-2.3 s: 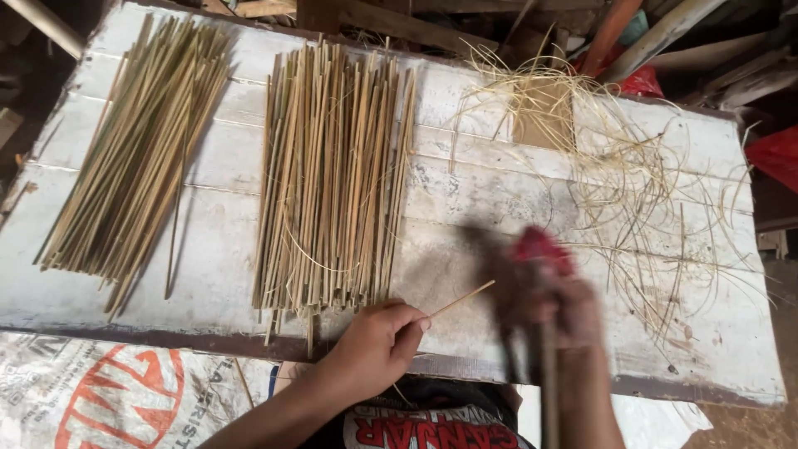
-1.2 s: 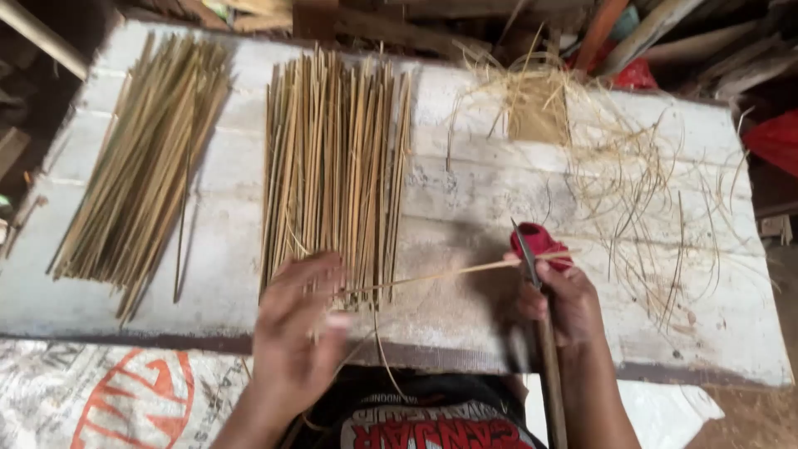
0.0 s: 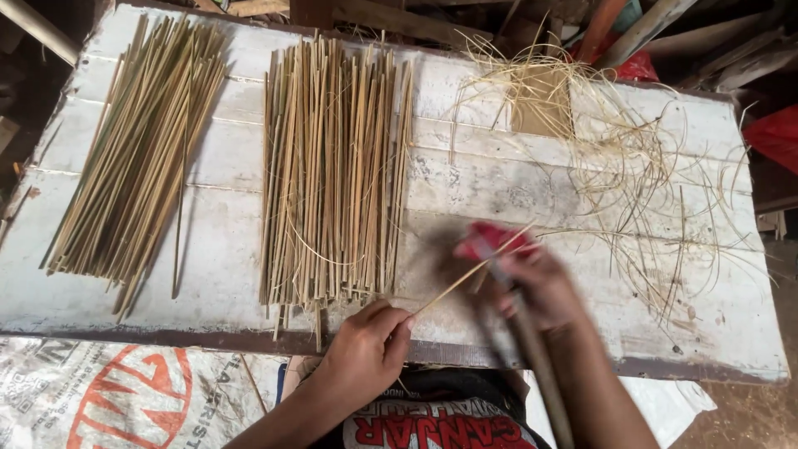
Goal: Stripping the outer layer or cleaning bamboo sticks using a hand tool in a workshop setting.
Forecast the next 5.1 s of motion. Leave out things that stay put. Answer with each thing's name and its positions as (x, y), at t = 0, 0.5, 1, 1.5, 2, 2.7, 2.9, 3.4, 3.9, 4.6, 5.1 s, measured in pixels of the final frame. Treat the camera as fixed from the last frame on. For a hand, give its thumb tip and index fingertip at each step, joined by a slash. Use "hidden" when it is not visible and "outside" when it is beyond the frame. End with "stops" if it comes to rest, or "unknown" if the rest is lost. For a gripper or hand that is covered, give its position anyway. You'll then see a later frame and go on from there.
long-handled knife: (526, 334) (481, 346) (486, 355) (480, 351) (511, 337) (563, 321) (496, 341) (517, 326) (483, 332) (384, 226) (447, 243)
red cloth: (495, 242) (452, 274) (446, 269) (445, 279) (482, 250) (555, 215) (465, 261) (490, 244) (457, 255) (323, 140) (407, 162)
thin bamboo stick: (430, 306) (427, 298) (431, 300) (438, 300) (416, 302) (424, 300) (437, 286) (424, 291) (414, 289) (199, 197) (190, 161)
left hand: (407, 322)/(414, 320) (405, 317)/(408, 328) (411, 323)/(421, 318) (411, 328)/(421, 331) (400, 316)/(405, 313) (393, 313)/(399, 316) (402, 305)/(408, 309) (396, 300)/(401, 301) (376, 296)/(387, 310) (198, 205)/(193, 213) (173, 183)/(165, 181)
right hand: (500, 264)/(479, 233) (452, 308)/(442, 309) (471, 303)/(464, 243) (450, 307)/(434, 283) (482, 279)/(461, 238) (545, 253)/(549, 245) (468, 289)/(449, 251) (493, 268)/(477, 232) (456, 283)/(440, 254) (324, 167)/(313, 154) (406, 188)/(391, 166)

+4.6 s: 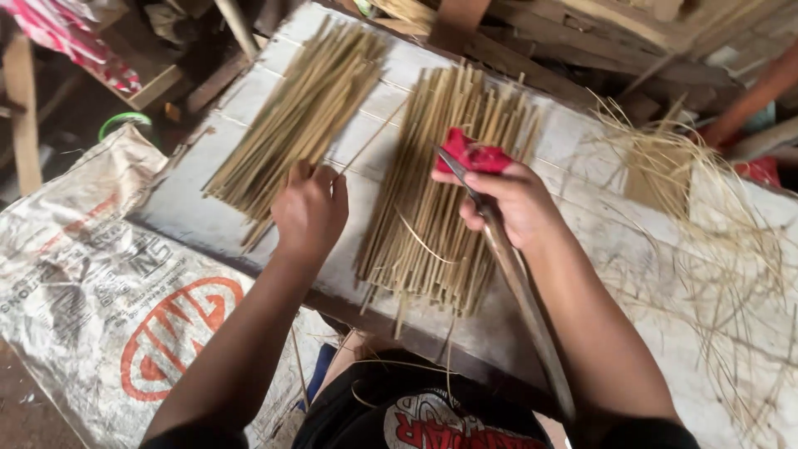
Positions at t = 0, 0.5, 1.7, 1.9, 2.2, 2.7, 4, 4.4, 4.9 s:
long-handled knife: (501, 247) (552, 281) (617, 388) (614, 391) (628, 386) (593, 400) (550, 395) (709, 369) (584, 412)
red cloth: (473, 156) (535, 197) (619, 315) (616, 320) (638, 313) (593, 293) (527, 308) (721, 285) (571, 286)
thin bamboo stick: (340, 173) (329, 141) hidden hidden hidden hidden hidden hidden hidden
thin bamboo stick: hidden hidden hidden (505, 214) (547, 172) (596, 301) (604, 292) (594, 324) (607, 290)
left hand: (337, 179)/(332, 185) (309, 155)/(304, 151) (481, 267)/(461, 247) (476, 257)/(465, 262) (479, 252)/(484, 231) (511, 327)/(518, 323) (501, 333)/(510, 337) (489, 349)/(499, 349) (498, 329)/(507, 327)
right hand: (467, 179)/(456, 165) (528, 220)/(517, 196) (622, 352)/(605, 311) (614, 354)/(597, 315) (632, 345)/(614, 310) (582, 327)/(567, 300) (541, 332)/(526, 322) (719, 304)/(696, 282) (591, 336)/(572, 335)

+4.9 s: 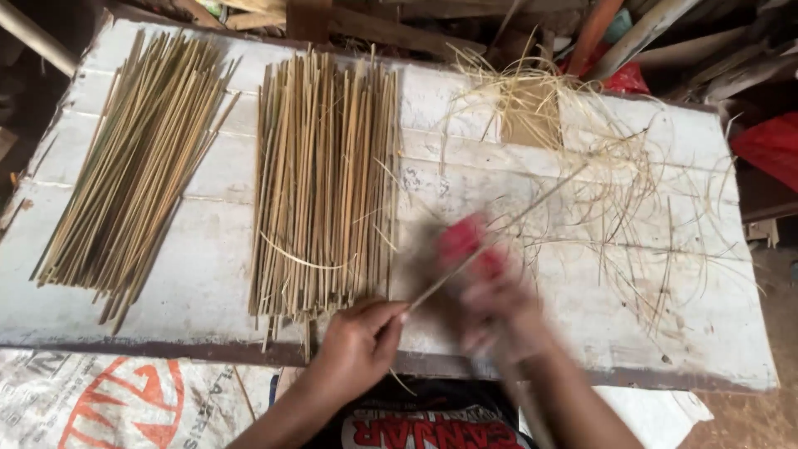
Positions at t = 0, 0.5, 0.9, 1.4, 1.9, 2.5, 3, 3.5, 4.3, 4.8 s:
long-handled knife: (509, 362) (517, 364) (617, 303) (628, 280) (602, 292) (527, 339) (578, 310) (514, 353) (476, 356) (478, 368)
red cloth: (470, 246) (471, 251) (621, 196) (636, 187) (599, 193) (493, 255) (576, 228) (485, 253) (443, 272) (443, 292)
thin bamboo stick: (486, 246) (480, 257) (469, 260) (467, 276) (477, 279) (452, 290) (362, 260) (329, 287) (416, 300) (432, 307)
left hand: (397, 319)/(406, 314) (392, 330)/(410, 325) (381, 338)/(389, 339) (374, 353)/(380, 346) (376, 362)/(394, 341) (358, 358)/(380, 349) (326, 336)/(341, 330) (447, 278)/(439, 276) (404, 305)/(412, 308) (409, 331)/(417, 337)
right hand: (499, 288)/(483, 293) (503, 278)/(491, 273) (605, 229)/(586, 204) (608, 213)/(602, 199) (584, 218)/(571, 199) (497, 282)/(497, 290) (582, 261)/(573, 218) (516, 269)/(484, 266) (446, 299)/(438, 287) (452, 305)/(438, 307)

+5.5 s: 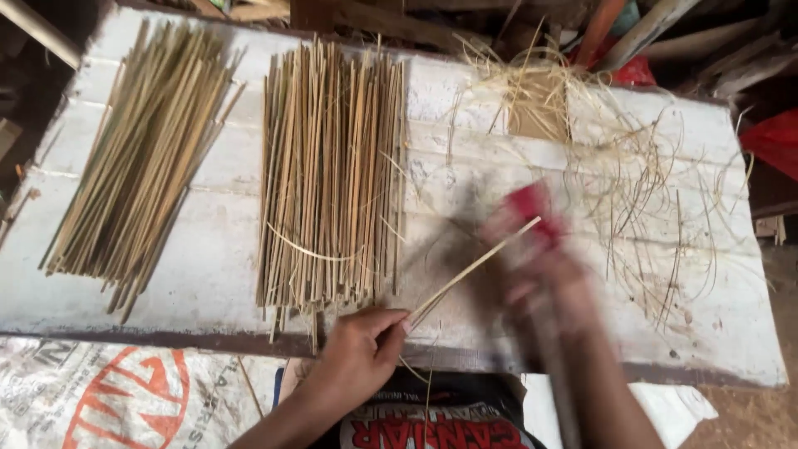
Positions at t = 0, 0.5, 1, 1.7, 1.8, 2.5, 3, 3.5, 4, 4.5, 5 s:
long-handled knife: (546, 331) (471, 359) (598, 289) (518, 334) (578, 300) (465, 349) (454, 336) (542, 284) (411, 207) (504, 234) (554, 302)
red cloth: (529, 212) (433, 292) (605, 187) (486, 245) (564, 207) (431, 272) (421, 265) (526, 203) (363, 125) (479, 153) (552, 228)
thin bamboo stick: (430, 302) (423, 314) (418, 306) (427, 295) (419, 300) (418, 292) (410, 281) (369, 306) (172, 190) (183, 177) (201, 182)
left hand: (404, 326)/(411, 334) (414, 330)/(426, 336) (397, 332)/(405, 333) (399, 320)/(406, 325) (388, 321)/(395, 329) (397, 296)/(407, 296) (395, 284)/(400, 291) (348, 307)/(355, 313) (209, 210)/(211, 218) (163, 173)/(156, 170) (331, 187)/(318, 173)
right hand: (529, 257)/(514, 256) (448, 296)/(428, 279) (589, 223)/(584, 211) (489, 274)/(477, 237) (549, 240)/(542, 208) (440, 301)/(430, 288) (424, 298)/(413, 288) (536, 217)/(535, 214) (365, 149)/(370, 156) (477, 182)/(466, 147) (550, 249)/(535, 233)

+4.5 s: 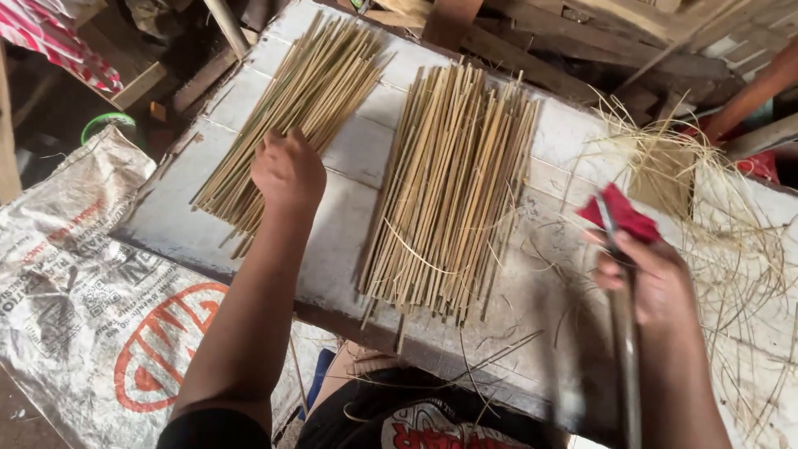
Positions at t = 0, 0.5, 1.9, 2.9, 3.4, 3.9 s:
long-handled knife: (623, 299) (649, 382) (578, 408) (744, 365) (753, 368) (752, 369)
red cloth: (618, 213) (665, 306) (564, 307) (775, 264) (788, 266) (784, 268)
thin bamboo stick: (312, 156) (333, 167) stops
thin bamboo stick: hidden hidden (609, 312) (581, 297) (575, 312) (579, 305)
left hand: (301, 149)/(295, 144) (449, 203)/(438, 186) (521, 341)/(533, 337) (488, 348)/(499, 349) (492, 356)/(505, 352) (490, 357)/(502, 358)
right hand: (612, 241)/(600, 201) (658, 327)/(643, 305) (576, 337)/(578, 315) (737, 301)/(723, 283) (752, 294)/(735, 273) (758, 298)/(750, 267)

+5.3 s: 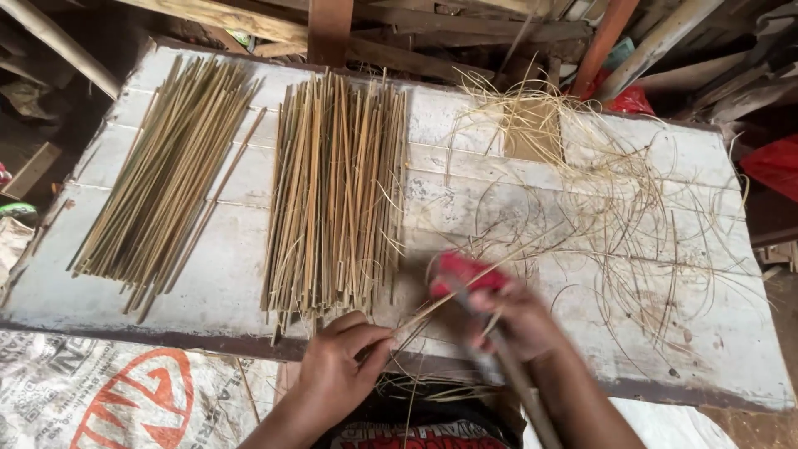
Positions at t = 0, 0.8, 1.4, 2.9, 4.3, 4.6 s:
long-handled knife: (505, 355) (564, 290) (545, 301) (535, 322) (469, 347) (591, 285)
red cloth: (466, 273) (560, 205) (532, 219) (514, 243) (439, 274) (590, 201)
thin bamboo stick: (471, 282) (436, 269) (452, 277) (401, 305) (427, 293) (411, 305)
left hand: (390, 337)/(395, 334) (354, 325)/(361, 328) (373, 314)/(375, 321) (414, 305)/(420, 303) (411, 299)/(417, 304) (399, 320)/(403, 327)
right hand: (474, 298)/(448, 259) (544, 238)/(543, 193) (531, 241)/(530, 231) (511, 261)/(498, 228) (447, 293)/(426, 266) (568, 232)/(564, 218)

